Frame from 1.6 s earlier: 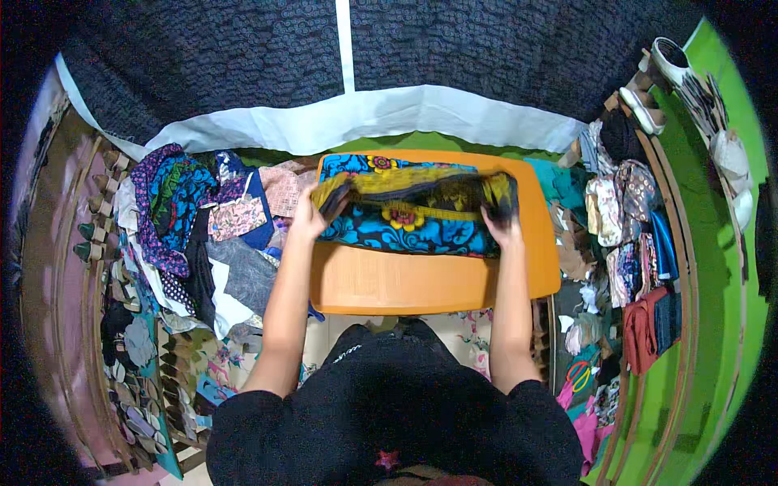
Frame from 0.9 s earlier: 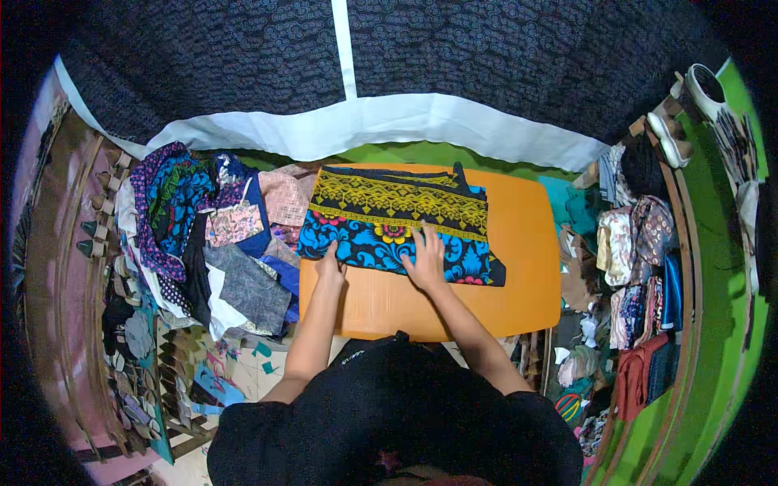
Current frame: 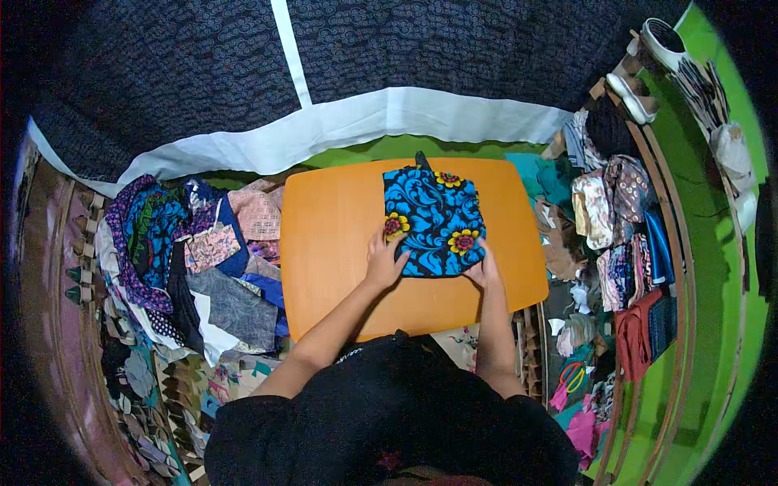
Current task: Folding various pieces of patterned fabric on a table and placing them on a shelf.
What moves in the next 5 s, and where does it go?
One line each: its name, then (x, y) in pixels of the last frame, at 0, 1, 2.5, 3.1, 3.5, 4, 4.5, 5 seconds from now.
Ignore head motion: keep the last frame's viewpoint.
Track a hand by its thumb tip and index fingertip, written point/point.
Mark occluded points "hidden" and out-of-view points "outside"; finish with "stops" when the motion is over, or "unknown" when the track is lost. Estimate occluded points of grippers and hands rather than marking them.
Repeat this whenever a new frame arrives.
blue batik cloth with yellow flowers and gold border: (434, 225) (416, 235) (391, 255) (383, 252) (385, 257) (386, 282) (449, 313) (559, 352)
left hand: (409, 254)/(404, 235) (369, 236)/(384, 227) (348, 260)/(344, 272) (340, 254)/(331, 254) (350, 246)/(353, 246) (326, 240)/(350, 242) (429, 324)/(434, 308) (556, 364)/(560, 338)
right hand: (483, 241)/(465, 236) (469, 244)/(452, 241) (430, 268)/(434, 268) (368, 260)/(376, 234) (375, 247)/(390, 223) (387, 264)/(388, 258) (469, 319)/(472, 308) (528, 380)/(571, 352)

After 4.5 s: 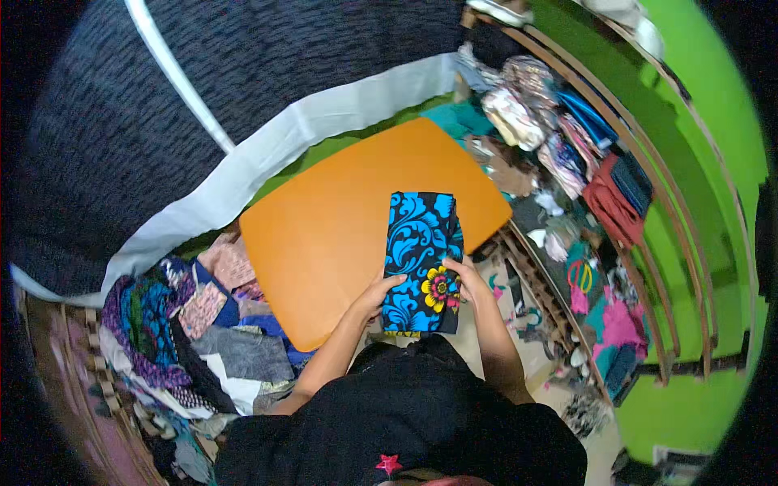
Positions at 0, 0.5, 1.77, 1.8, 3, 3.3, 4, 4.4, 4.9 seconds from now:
blue batik cloth with yellow flowers and gold border: (422, 262) (541, 248) (621, 226) (623, 227) (623, 218) (624, 213) (614, 198) (613, 195) (615, 187)
left hand: (406, 278)/(407, 266) (541, 260)/(536, 238) (628, 177)/(625, 177) (629, 179)/(626, 178) (610, 210)/(612, 198) (605, 208)/(609, 198) (606, 209)/(612, 199) (606, 211)/(614, 200) (604, 190)/(607, 177)
right hand: (442, 259)/(442, 250) (522, 286)/(550, 243) (646, 212)/(644, 200) (648, 214)/(644, 201) (644, 193)/(636, 192) (640, 186)/(634, 185) (643, 182)/(649, 185) (641, 177)/(649, 174) (642, 191)/(647, 190)

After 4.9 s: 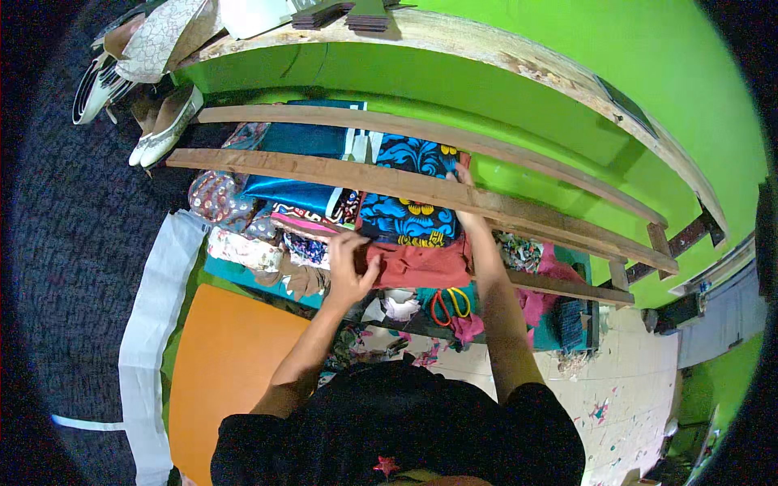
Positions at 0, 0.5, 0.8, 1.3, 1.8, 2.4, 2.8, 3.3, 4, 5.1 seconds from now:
blue batik cloth with yellow flowers and gold border: (411, 200) (416, 204) (413, 217) stops
left hand: (377, 257)/(369, 239) (404, 273)/(399, 241) (390, 331)/(384, 308) (323, 439)/(312, 430) outside outside unknown
right hand: (448, 177)/(455, 166) (432, 275)/(435, 244) (424, 313)/(426, 291) (336, 445)/(323, 438) outside outside outside outside outside outside

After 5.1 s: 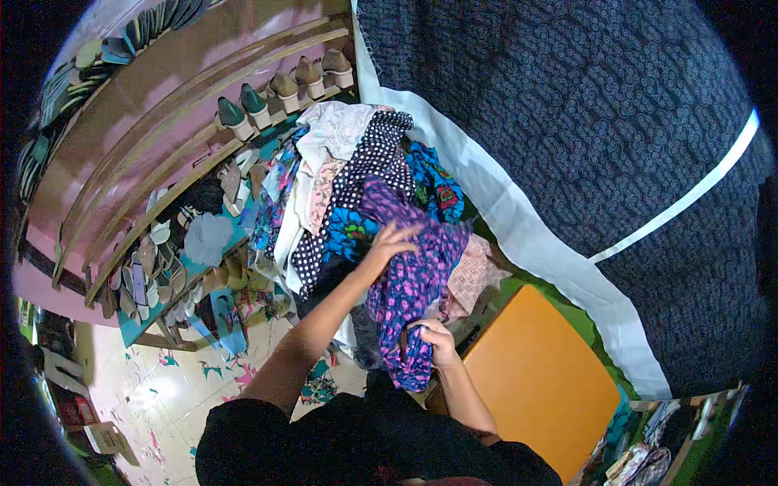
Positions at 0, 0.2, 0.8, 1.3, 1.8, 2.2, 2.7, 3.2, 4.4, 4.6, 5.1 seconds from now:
purple cloth with small pink flowers: (411, 279) (412, 292) (410, 353) (441, 406) (485, 371) (566, 382) (584, 382) (542, 381) (562, 410) (567, 410) (548, 392)
left hand: (408, 247)/(415, 236) (398, 275)/(403, 272) (415, 395)/(422, 371) (407, 428)/(419, 414) (454, 300)/(475, 307) (587, 273)/(599, 248) (619, 398)/(627, 384) (469, 399)/(482, 406) (532, 419)/(534, 405) (538, 428)/(542, 409) (523, 347)/(528, 342)
right hand: (424, 329)/(404, 331) (414, 322)/(406, 324) (417, 317)/(418, 305) (525, 388)/(516, 384) (610, 445)/(606, 435) (657, 441)/(658, 431) (627, 436)/(631, 427) (572, 437)/(567, 426) (569, 452)/(574, 445) (582, 456)/(588, 450) (532, 434)/(558, 421)

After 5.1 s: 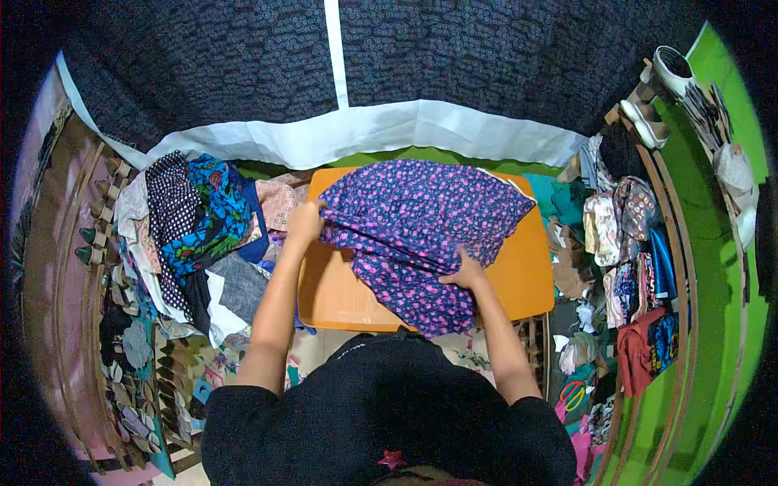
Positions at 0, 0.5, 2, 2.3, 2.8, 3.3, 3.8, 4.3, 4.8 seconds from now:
purple cloth with small pink flowers: (419, 231) (420, 123) (392, 244) (396, 253) (413, 274) (425, 278) (434, 282) (450, 299) (434, 271)
left hand: (325, 215)/(327, 208) (340, 73)/(345, 55) (404, 337)/(411, 309) (397, 342)/(405, 333) (371, 360)/(373, 343) (326, 347)/(329, 341) (315, 340)/(321, 330) (319, 329)/(323, 321) (316, 209)/(318, 205)
right hand: (445, 277)/(463, 246) (513, 115)/(527, 86) (400, 337)/(407, 310) (416, 339)/(418, 306) (506, 276)/(502, 272) (528, 295)/(526, 285) (553, 322)/(549, 312) (558, 329)/(556, 317) (558, 281)/(560, 279)

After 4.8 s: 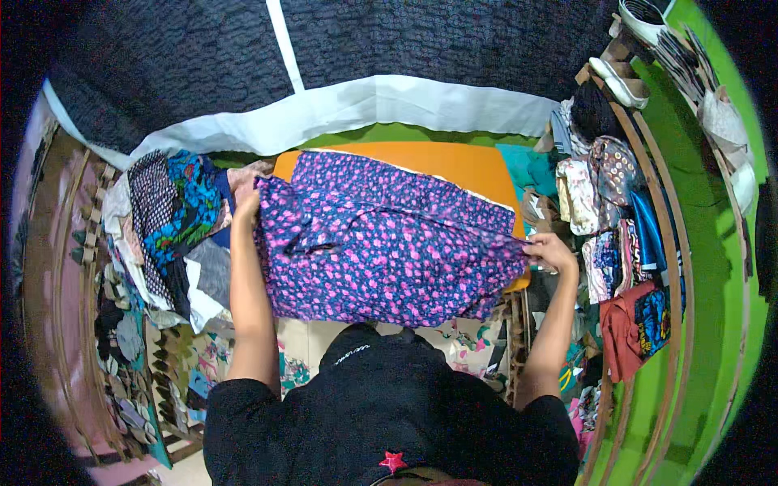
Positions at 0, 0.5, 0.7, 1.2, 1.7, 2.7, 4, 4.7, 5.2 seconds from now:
purple cloth with small pink flowers: (383, 243) (385, 233) (390, 230) (384, 234) (384, 238) (386, 239) (401, 206) (470, 232) (464, 236)
left hand: (268, 190)/(272, 187) (299, 167)/(296, 166) (303, 166)/(290, 154) (280, 272)/(282, 291) (269, 279)/(268, 285) (270, 283)/(263, 297) (317, 178)/(324, 176) (473, 273)/(481, 249) (416, 231)/(399, 223)
right hand: (525, 250)/(528, 248) (506, 210)/(509, 215) (517, 213)/(525, 214) (489, 284)/(497, 283) (515, 284)/(516, 285) (517, 284)/(522, 283) (408, 250)/(417, 225) (522, 268)/(510, 261) (520, 270)/(511, 275)

